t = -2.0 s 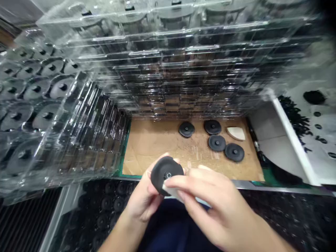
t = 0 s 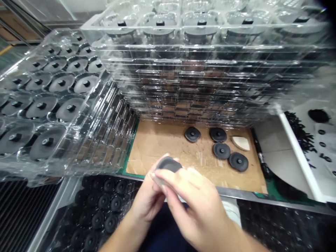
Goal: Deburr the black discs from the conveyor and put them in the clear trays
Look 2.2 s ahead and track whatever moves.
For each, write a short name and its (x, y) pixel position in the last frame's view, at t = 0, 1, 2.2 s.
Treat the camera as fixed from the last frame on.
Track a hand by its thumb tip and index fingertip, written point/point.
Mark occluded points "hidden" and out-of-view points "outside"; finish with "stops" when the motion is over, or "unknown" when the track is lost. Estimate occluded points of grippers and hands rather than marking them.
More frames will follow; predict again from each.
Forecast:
black plastic disc: (169, 169) (169, 195) (176, 189)
cream wedge-shaped sponge: (159, 181) hidden (174, 162)
left hand: (167, 179)/(168, 158) (171, 187)/(180, 177) (187, 212)/(160, 158)
right hand: (170, 186)/(157, 177) (169, 175)/(152, 178) (186, 197)/(183, 187)

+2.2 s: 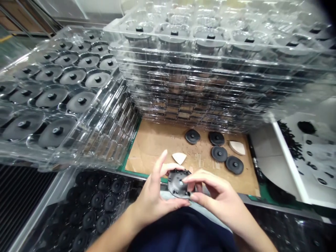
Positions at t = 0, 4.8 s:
black plastic disc: (179, 183) (149, 158)
left hand: (189, 206)/(166, 153) outside

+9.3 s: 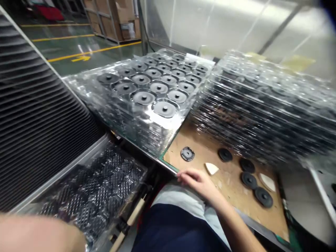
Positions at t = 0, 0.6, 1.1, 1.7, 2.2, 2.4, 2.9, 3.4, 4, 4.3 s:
black plastic disc: (187, 154) (204, 162) (242, 178) (214, 161) (203, 157) (210, 162) (232, 171) (234, 174) (236, 177) (241, 182)
cream wedge-shaped sponge: (212, 169) (212, 169) (212, 169) (212, 169) (220, 158) (211, 156) (236, 185) (242, 175) (230, 194) (245, 174)
right hand: (179, 175)/(175, 175) (207, 164)/(206, 152) (263, 185)/(244, 171) (225, 169)/(224, 159) (221, 155)/(215, 151) (227, 155)/(219, 146) (247, 181)/(238, 172) (275, 171)/(254, 168) (238, 189)/(228, 183) (268, 180)/(259, 169)

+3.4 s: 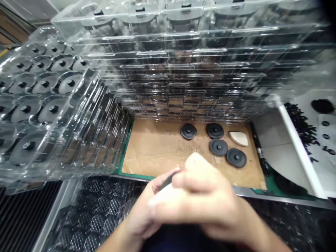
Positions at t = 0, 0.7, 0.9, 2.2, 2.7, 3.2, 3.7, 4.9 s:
black plastic disc: (164, 183) (176, 181) (182, 188) (171, 189) (166, 179) (162, 164) (160, 170) (165, 174)
cream wedge-shaped sponge: (160, 197) (197, 181) (187, 172) (165, 175) (197, 173) (192, 161) (189, 171) (174, 187)
right hand: (182, 188)/(163, 189) (197, 179)/(191, 171) (201, 180)/(187, 172) (171, 184)/(158, 180) (198, 171)/(189, 163) (188, 167)/(188, 158) (185, 171)/(180, 166) (186, 195)/(173, 185)

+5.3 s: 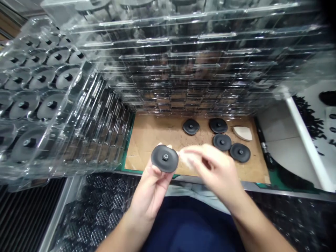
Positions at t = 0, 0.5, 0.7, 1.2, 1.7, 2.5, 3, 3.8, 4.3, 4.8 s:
black plastic disc: (165, 159) (168, 162) (169, 169) (172, 168) (171, 165) (181, 179) (177, 186) (177, 191) (176, 197) (167, 185)
cream wedge-shaped sponge: (186, 160) (194, 163) (177, 181) (188, 180) (204, 188) (190, 173) (180, 158) (202, 158) (180, 184) (147, 176)
left hand: (161, 161)/(158, 143) (166, 167)/(164, 147) (177, 174)/(167, 151) (175, 171)/(168, 147) (168, 167)/(168, 151) (185, 190)/(180, 159) (177, 195)/(180, 166) (170, 200)/(184, 171) (169, 209)/(185, 178) (173, 184)/(176, 160)
right hand: (190, 161)/(183, 159) (192, 165)/(183, 159) (176, 180)/(163, 178) (196, 180)/(185, 179) (200, 181)/(195, 179) (195, 180)/(182, 177) (189, 163)/(176, 158) (202, 161)/(194, 154) (188, 185)/(166, 187) (174, 173)/(154, 173)

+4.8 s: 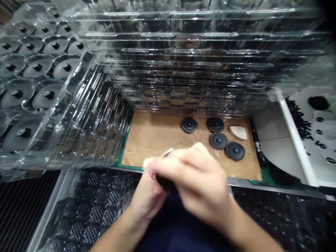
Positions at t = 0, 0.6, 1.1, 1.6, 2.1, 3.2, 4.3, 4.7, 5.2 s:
black plastic disc: (167, 178) (170, 166) (169, 174) (162, 180) (174, 193) (166, 171) (175, 175) (167, 175) (178, 181)
cream wedge-shaped sponge: (149, 167) (190, 154) (174, 189) (190, 156) (176, 177) (182, 188) (188, 184) (195, 153) (210, 163)
left hand: (173, 176)/(175, 155) (170, 175)/(167, 148) (165, 180)/(171, 155) (143, 189)/(165, 157) (159, 196)/(179, 172) (169, 185)/(161, 152) (172, 185)/(173, 156) (155, 182)/(168, 154) (172, 188)/(182, 160)
right hand: (175, 164)/(155, 165) (191, 156)/(183, 144) (178, 187)/(165, 186) (191, 153)/(183, 149) (201, 184)/(179, 176) (188, 192)/(173, 187) (194, 185)/(181, 180) (196, 154)/(187, 148) (205, 173)/(194, 161)

